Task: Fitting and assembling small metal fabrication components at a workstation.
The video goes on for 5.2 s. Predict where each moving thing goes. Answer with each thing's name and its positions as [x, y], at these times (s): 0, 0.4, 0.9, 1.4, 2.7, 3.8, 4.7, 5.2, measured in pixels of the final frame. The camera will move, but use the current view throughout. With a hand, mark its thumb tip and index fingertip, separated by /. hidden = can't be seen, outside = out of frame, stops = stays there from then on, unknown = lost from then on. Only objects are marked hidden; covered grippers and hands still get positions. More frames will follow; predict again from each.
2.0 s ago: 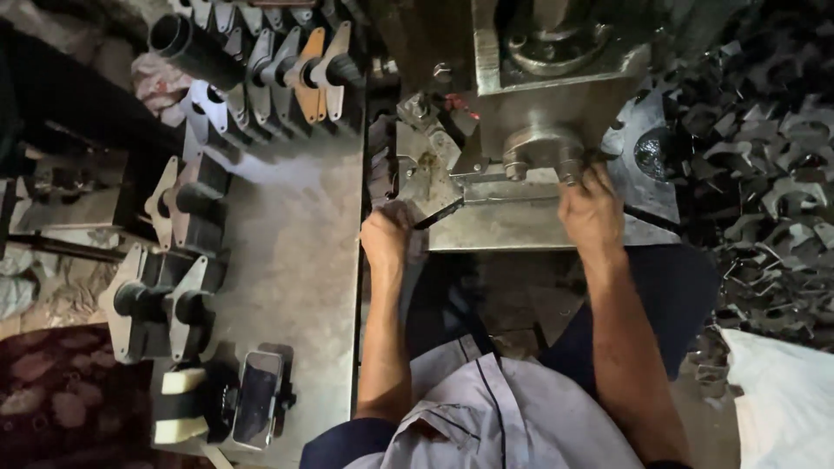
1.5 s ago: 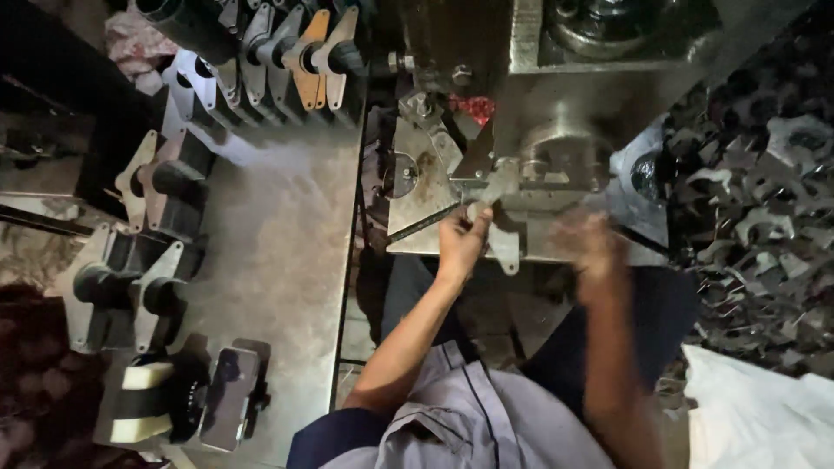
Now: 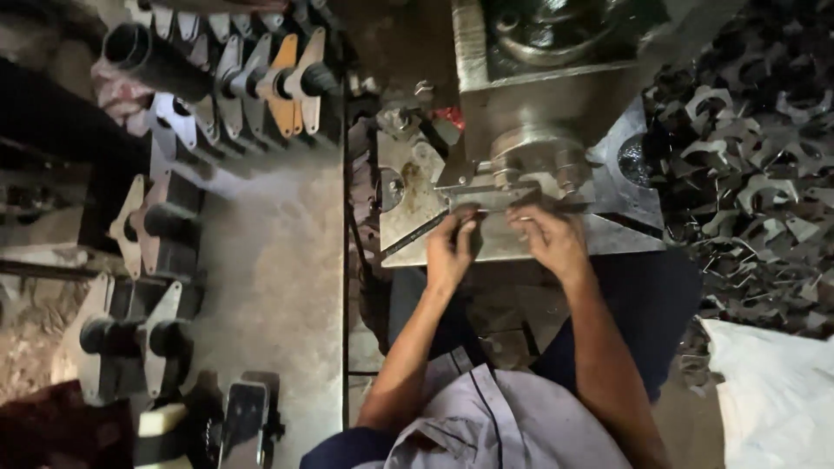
stack of notched metal plates: [156, 227] [156, 227] [156, 227] [156, 227] [156, 227] [189, 257] [194, 266] [271, 305]
left hand: [469, 222]/[473, 211] [468, 231]/[468, 228] [466, 233]/[465, 233] [466, 235]/[466, 233] [375, 301]/[364, 273] [293, 336]/[287, 326] [289, 339]/[279, 328] [199, 345]/[150, 351]
right hand: [528, 220]/[513, 214] [531, 225]/[519, 216] [545, 290]/[537, 292] [541, 214]/[523, 202] [589, 174]/[591, 170] [151, 339]/[123, 290] [184, 330]/[153, 293] [290, 363]/[244, 325]

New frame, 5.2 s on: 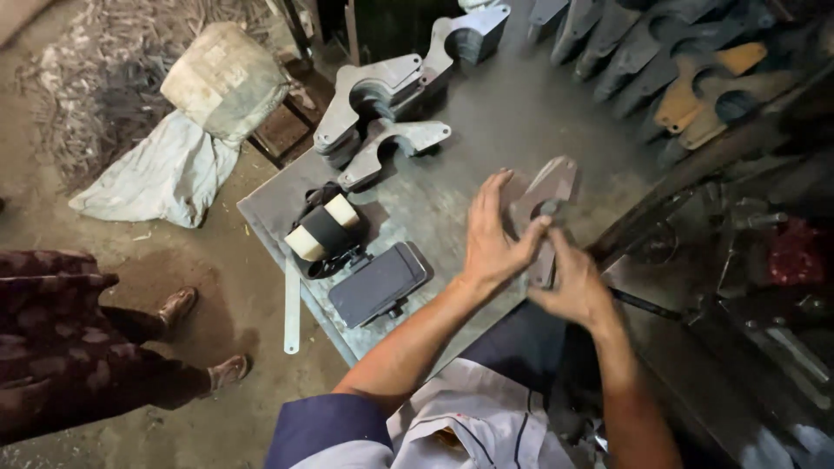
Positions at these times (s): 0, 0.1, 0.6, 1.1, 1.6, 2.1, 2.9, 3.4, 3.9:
stack of notched metal plates: [540, 215] [545, 221] [553, 228] [582, 262] [596, 279] [624, 277] [667, 266] [708, 254] [738, 259]
left hand: [543, 219]/[507, 172] [550, 216]/[525, 184] [552, 234]/[533, 205] [582, 270]/[569, 236] [621, 277]/[618, 252] [641, 273]/[637, 247] [685, 250]/[682, 224] [711, 234]/[695, 233] [796, 346]/[762, 336]
right hand: [529, 285]/[542, 223] [533, 295]/[547, 235] [568, 278]/[561, 261] [573, 303]/[560, 298] [602, 301]/[595, 284] [641, 327]/[627, 298] [664, 313]/[633, 287] [679, 370]/[658, 351] [775, 389]/[750, 388]

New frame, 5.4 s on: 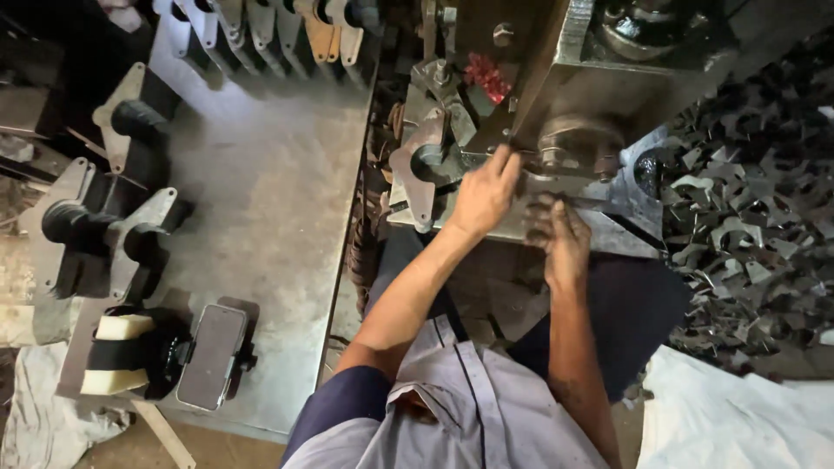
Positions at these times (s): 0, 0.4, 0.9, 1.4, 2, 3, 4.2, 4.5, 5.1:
brownish notched metal plate: [537, 186] [511, 216] [530, 215] [530, 184] [528, 178] hidden hidden hidden hidden
brownish notched metal plate: [409, 167] [409, 167] [409, 167] [409, 167] [396, 157] [396, 158] [493, 189] [515, 168] [520, 187]
left hand: [510, 178]/[516, 155] [504, 226]/[510, 206] [512, 250]/[519, 241] [463, 196]/[468, 191] [392, 156]/[369, 168] [374, 158]/[369, 158] [480, 226]/[481, 214] [491, 200]/[490, 171] [486, 203]/[495, 182]
right hand: [560, 203]/[540, 197] [528, 226]/[519, 223] [544, 223]/[532, 214] [554, 206]/[543, 192] [551, 187]/[586, 168] [501, 236]/[494, 233] [504, 194]/[496, 209] [566, 189]/[521, 198] [531, 205]/[522, 203]

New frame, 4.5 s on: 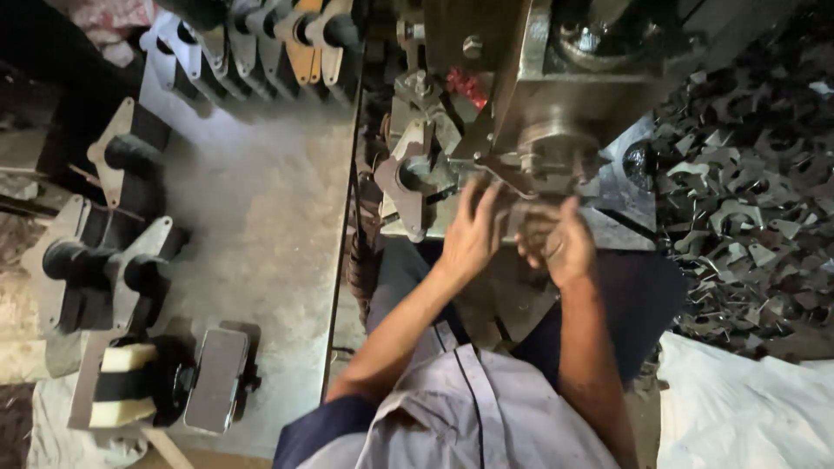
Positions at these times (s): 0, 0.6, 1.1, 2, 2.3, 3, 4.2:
brownish notched metal plate: [513, 181] [522, 199] [527, 195] hidden hidden hidden hidden
brownish notched metal plate: [395, 177] [395, 177] [399, 181] [498, 210] [502, 212] [531, 196] [528, 195]
left hand: [492, 215]/[488, 187] [487, 218]/[494, 197] [397, 179]/[376, 193] [489, 193]/[484, 213] [492, 184]/[483, 203] [515, 208]/[517, 183] [396, 182]/[373, 197]
right hand: [566, 200]/[522, 211] [533, 217]/[523, 215] [539, 212]/[534, 201] [625, 214]/[585, 213] [512, 220]/[510, 227] [569, 206]/[547, 203] [539, 218]/[573, 189]

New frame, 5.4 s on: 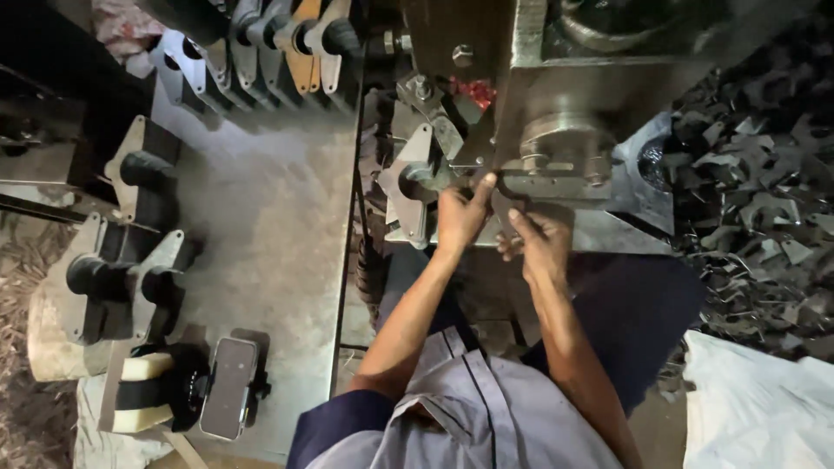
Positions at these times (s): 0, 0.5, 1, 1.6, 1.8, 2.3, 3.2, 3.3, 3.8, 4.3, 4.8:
dark notched metal plate: [502, 202] [529, 190] [523, 195] [527, 179] [536, 174] [794, 156] hidden hidden hidden hidden hidden
grey notched metal plate: [397, 184] [397, 184] [397, 184] [405, 166] [405, 161] [494, 201] [521, 184] [521, 184] [514, 208] [528, 183] [529, 182]
left hand: [491, 176]/[488, 203] [510, 199]/[512, 177] [501, 214]/[510, 200] [402, 169]/[383, 185] [392, 160]/[383, 169] [483, 202]/[480, 217] [494, 237]/[481, 221] [505, 228]/[493, 202] [501, 192]/[509, 188] [451, 201]/[452, 188] [404, 174]/[385, 191]
right hand: [513, 213]/[508, 215] [565, 194]/[547, 193] [540, 214]/[530, 208] [550, 195]/[551, 169] [559, 178]/[593, 157] [731, 187]/[704, 171] [562, 195]/[527, 204] [598, 195]/[540, 209] [548, 232]/[536, 225] [560, 206]/[540, 194] [550, 199]/[543, 179]

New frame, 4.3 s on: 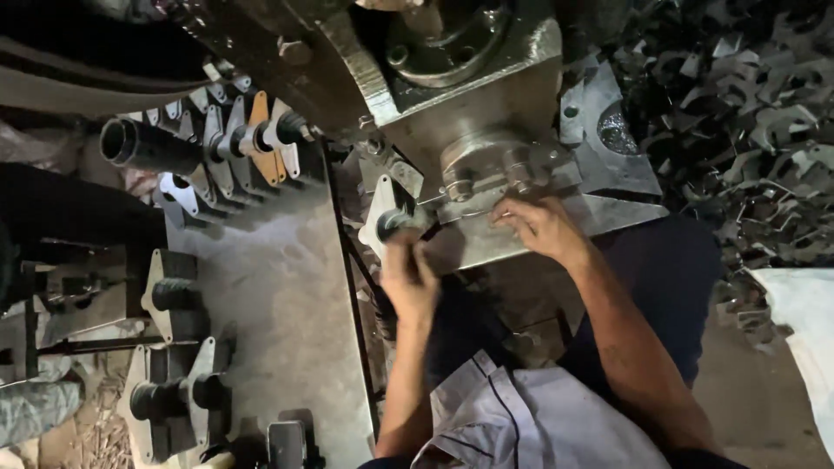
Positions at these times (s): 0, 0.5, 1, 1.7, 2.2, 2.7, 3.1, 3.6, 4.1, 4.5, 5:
grey notched metal plate: [476, 208] [477, 208] [502, 189] hidden hidden hidden hidden hidden hidden hidden hidden
grey notched metal plate: [375, 221] [376, 224] [411, 246] [465, 218] [464, 204] [475, 235] [467, 208] [485, 198] [661, 105] hidden hidden
light grey notched metal plate: hidden hidden [366, 235] [366, 235] [366, 235] [366, 235] [366, 235] [373, 226] [363, 232] [454, 222] [452, 214]
left hand: [416, 245]/[413, 233] [380, 231]/[370, 250] [404, 245]/[397, 248] [455, 204]/[458, 227] [469, 254]/[455, 242] [468, 223]/[468, 214] [451, 243]/[450, 230] [381, 226]/[372, 248] [372, 237]/[358, 235] [450, 208]/[451, 223] [458, 254]/[460, 259]
right hand: [519, 218]/[496, 214] [507, 214]/[494, 200] [528, 192]/[534, 185] [486, 239]/[485, 246] [557, 173]/[478, 218] [532, 232]/[510, 229] [505, 219]/[488, 213] [503, 201]/[520, 160] [632, 154]/[616, 160] [478, 237]/[471, 246] [475, 222]/[471, 227]

